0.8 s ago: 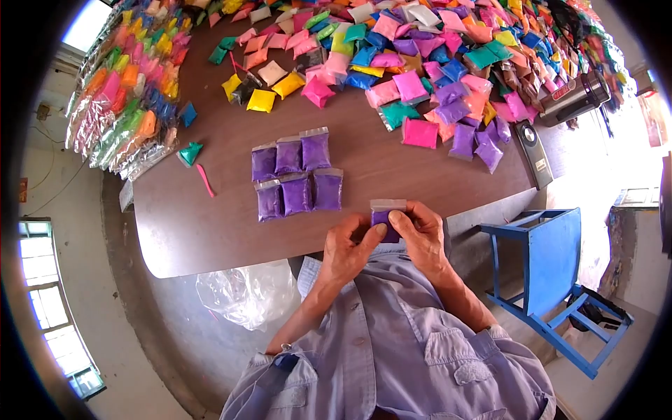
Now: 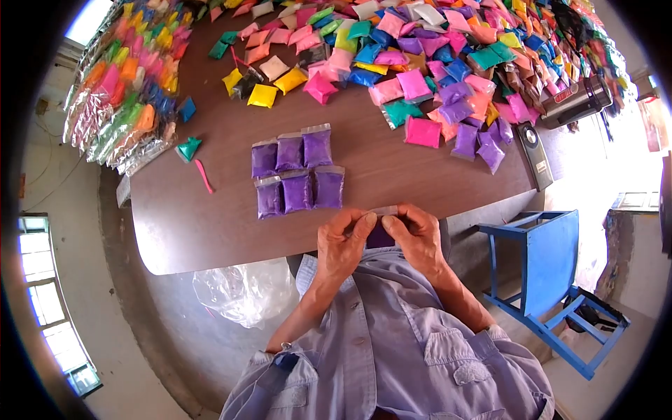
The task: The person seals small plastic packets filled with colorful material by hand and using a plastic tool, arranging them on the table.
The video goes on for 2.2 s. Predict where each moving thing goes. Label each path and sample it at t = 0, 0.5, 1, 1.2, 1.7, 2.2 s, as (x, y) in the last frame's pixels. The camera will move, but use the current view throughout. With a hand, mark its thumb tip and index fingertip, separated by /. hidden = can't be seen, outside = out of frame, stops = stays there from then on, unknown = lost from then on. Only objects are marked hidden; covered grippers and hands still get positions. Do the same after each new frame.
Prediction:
small clear packet of purple material: (380, 229) (377, 227) (378, 223) (379, 218) (378, 213) (382, 209)
left hand: (371, 217)/(370, 218) (375, 219)/(373, 220) (377, 223)/(376, 221) stops

